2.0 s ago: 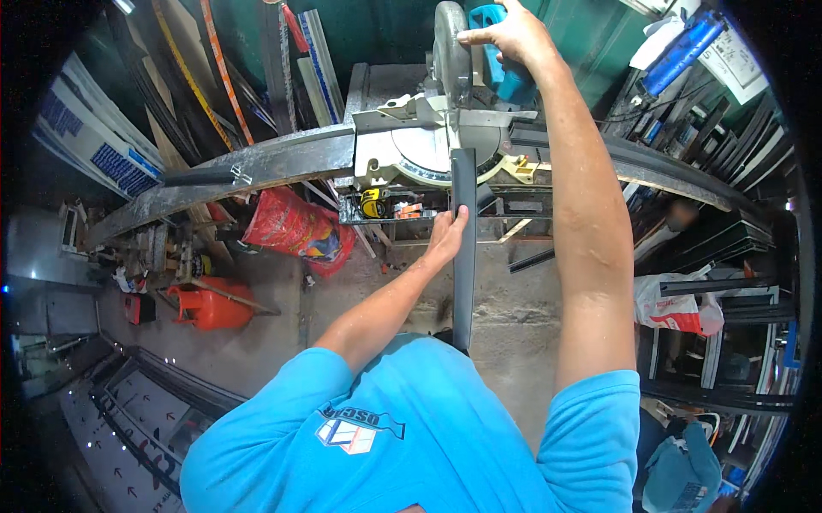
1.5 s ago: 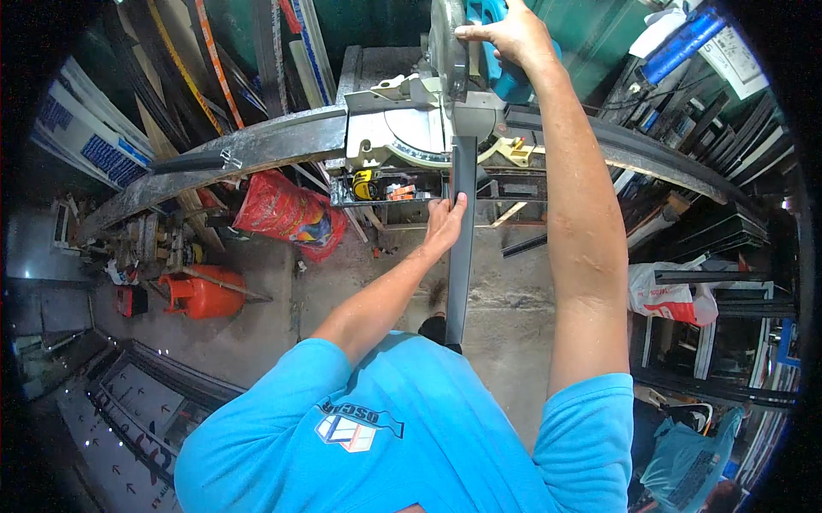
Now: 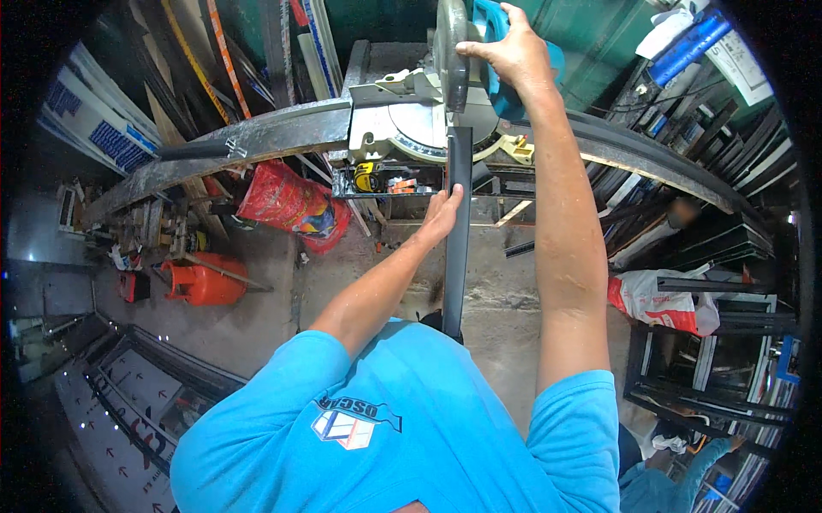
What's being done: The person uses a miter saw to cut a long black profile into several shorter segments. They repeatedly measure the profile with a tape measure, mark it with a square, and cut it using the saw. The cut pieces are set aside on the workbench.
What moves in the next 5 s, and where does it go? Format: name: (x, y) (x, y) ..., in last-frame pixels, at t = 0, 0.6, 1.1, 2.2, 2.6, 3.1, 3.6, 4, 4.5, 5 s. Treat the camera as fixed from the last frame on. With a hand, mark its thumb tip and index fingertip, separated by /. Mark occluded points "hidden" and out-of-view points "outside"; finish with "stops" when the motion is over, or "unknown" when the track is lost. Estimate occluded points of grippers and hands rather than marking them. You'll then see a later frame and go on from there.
miter saw head with teal handle: (474, 59) (478, 66) (479, 67) (477, 73) (477, 72) (477, 75) (477, 76) (477, 77) (478, 78) (480, 52)
right hand: (462, 46)/(504, 5) (465, 52)/(508, 9) (464, 54)/(508, 8) (458, 67)/(508, 24) (460, 71)/(508, 29) (461, 78)/(510, 35) (460, 80)/(509, 36) (460, 82)/(508, 39) (459, 83)/(507, 40) (462, 43)/(510, 2)

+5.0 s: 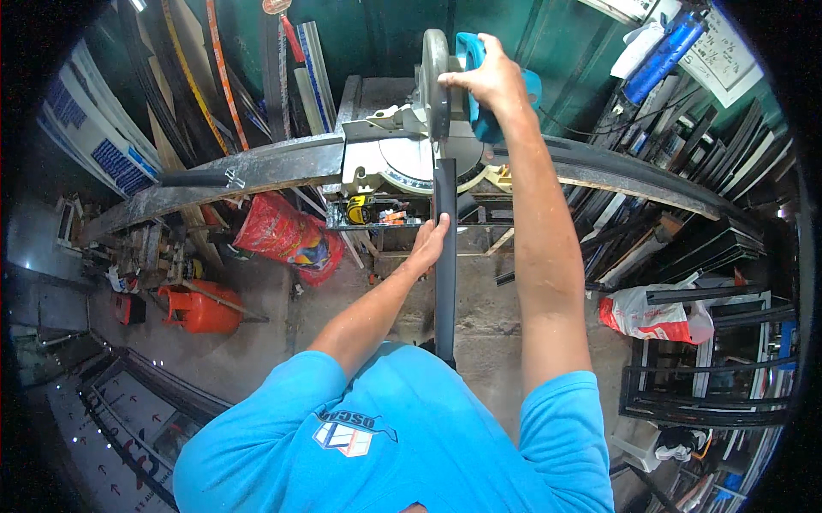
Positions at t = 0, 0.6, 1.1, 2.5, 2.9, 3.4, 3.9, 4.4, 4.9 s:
black profile with orange film: (446, 256) (391, 234) (260, 213) (286, 182) (298, 195) (303, 216) (361, 256) (403, 236) (387, 225)
miter saw head with teal handle: (457, 87) (452, 83) (452, 81) (451, 83) (453, 80) (448, 47) stops
left hand: (444, 212)/(443, 232) (385, 197)/(393, 209) (293, 192)/(288, 175) (331, 186)/(331, 156) (341, 195)/(337, 166) (227, 201)/(259, 186) (283, 257)/(314, 240) (400, 275)/(388, 234) (365, 200)/(393, 197)
right hand: (441, 80)/(485, 35) (447, 69)/(491, 22) (454, 69)/(494, 24) (446, 68)/(488, 26) (447, 60)/(491, 21) (465, 178)/(479, 146) (408, 258)/(415, 245) (390, 251)/(406, 226) (383, 262)/(407, 214)

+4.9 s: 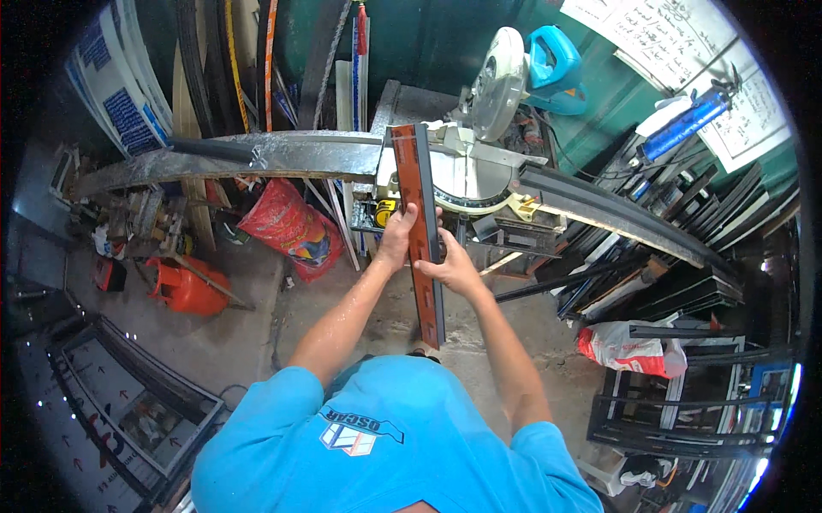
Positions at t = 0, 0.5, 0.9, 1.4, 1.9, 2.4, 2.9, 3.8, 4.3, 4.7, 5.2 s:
black profile with orange film: (423, 233) (434, 239) (447, 243) (466, 245) (467, 258) stops
miter saw head with teal handle: (515, 81) (515, 81) (515, 81) (517, 71) (519, 72) (511, 67) (522, 76) (515, 107) (515, 109) stops
left hand: (412, 205)/(432, 207) (439, 207)/(440, 216) (451, 206)/(453, 213) (477, 205)/(467, 220) (475, 209)/(472, 226) (475, 212)/(468, 228) stops
right hand: (414, 268)/(438, 226) (480, 185)/(493, 149) (494, 130)/(514, 72) (507, 85)/(516, 69) (521, 57)/(548, 51) (515, 43)/(531, 41) (523, 57)/(539, 49) (513, 95)/(555, 66) (507, 96)/(546, 71) (508, 104)/(553, 74) (506, 106)/(552, 76)

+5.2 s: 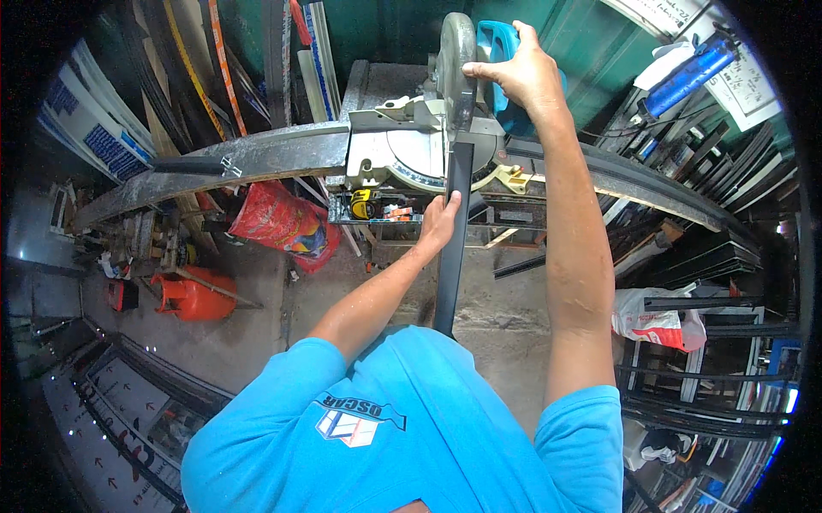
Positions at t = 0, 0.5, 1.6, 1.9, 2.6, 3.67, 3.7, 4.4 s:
black profile with orange film: (453, 239) (454, 238) (452, 237) (455, 238) (437, 241) (340, 205) (347, 201) (347, 164)
miter saw head with teal handle: (478, 77) (479, 80) (478, 84) (482, 84) (469, 40) (481, 42) (488, 44) (487, 45)
left hand: (456, 190)/(451, 210) (457, 191)/(449, 211) (453, 192)/(449, 211) (455, 190)/(448, 212) (428, 194)/(430, 214) (399, 178)/(387, 171) (412, 181)/(400, 173) (396, 133)/(387, 136)
right hand: (464, 70)/(518, 27) (466, 75)/(521, 31) (463, 85)/(517, 39) (466, 82)/(519, 38) (463, 16)/outside (493, 6)/outside (495, 3)/outside (508, 1)/outside

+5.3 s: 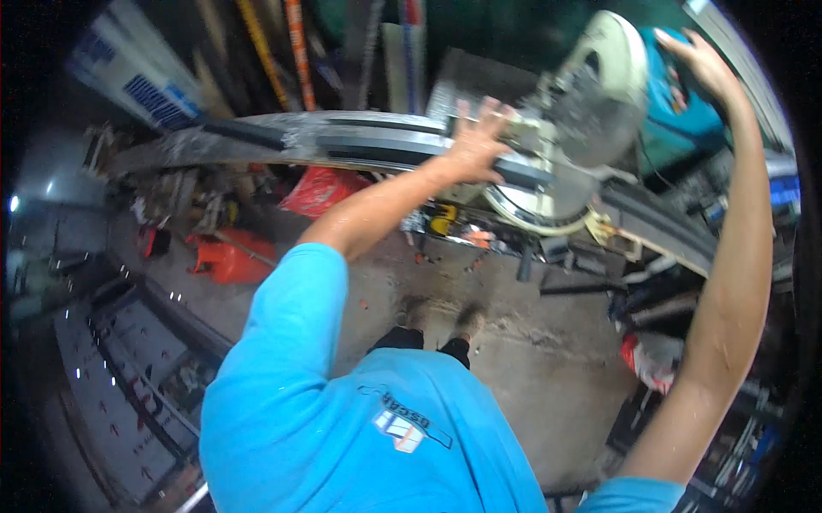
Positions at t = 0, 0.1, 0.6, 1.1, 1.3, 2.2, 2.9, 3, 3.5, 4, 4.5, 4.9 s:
black profile with orange film: (434, 155) (430, 145) (434, 139) (434, 138) (434, 138) (435, 137) (436, 136) (435, 135) (429, 137) (434, 138) stops
miter saw head with teal handle: (619, 90) (621, 94) (610, 109) (601, 107) (599, 108) (599, 108) (594, 107) (592, 107) (595, 107) (625, 116) (610, 141) (607, 146)
left hand: (500, 178)/(504, 155) (481, 165)/(484, 142) (477, 157)/(478, 134) (477, 156)/(477, 135) (476, 156)/(477, 135) (477, 156)/(479, 133) (476, 155)/(478, 135) (475, 155)/(476, 134) (471, 155)/(471, 134) (478, 152)/(481, 135) (481, 145)/(484, 132) (482, 146)/(484, 132)
right hand: (656, 32)/(669, 37) (661, 37)/(682, 43) (679, 14)/(673, 43) (672, 9)/(671, 30) (668, 7)/(669, 26) (667, 10)/(672, 22) (663, 9)/(662, 17) (663, 9)/(662, 14) (664, 12)/(660, 21) (685, 58)/(672, 95) (690, 138)/(665, 154) (688, 145)/(661, 157)

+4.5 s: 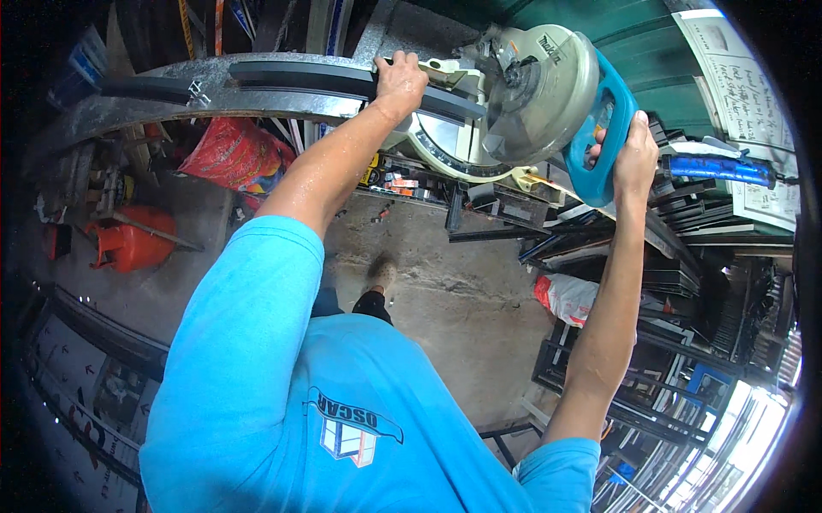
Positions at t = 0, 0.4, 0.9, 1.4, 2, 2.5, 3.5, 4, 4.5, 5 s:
right hand: (643, 113)/(613, 121) (641, 118)/(608, 122) (641, 113)/(609, 121) (639, 117)/(607, 122) (639, 116)/(606, 124) (638, 118)/(605, 124) (632, 124)/(600, 129) (631, 125)/(599, 128) (629, 124)/(596, 129) (635, 112)/(603, 117)

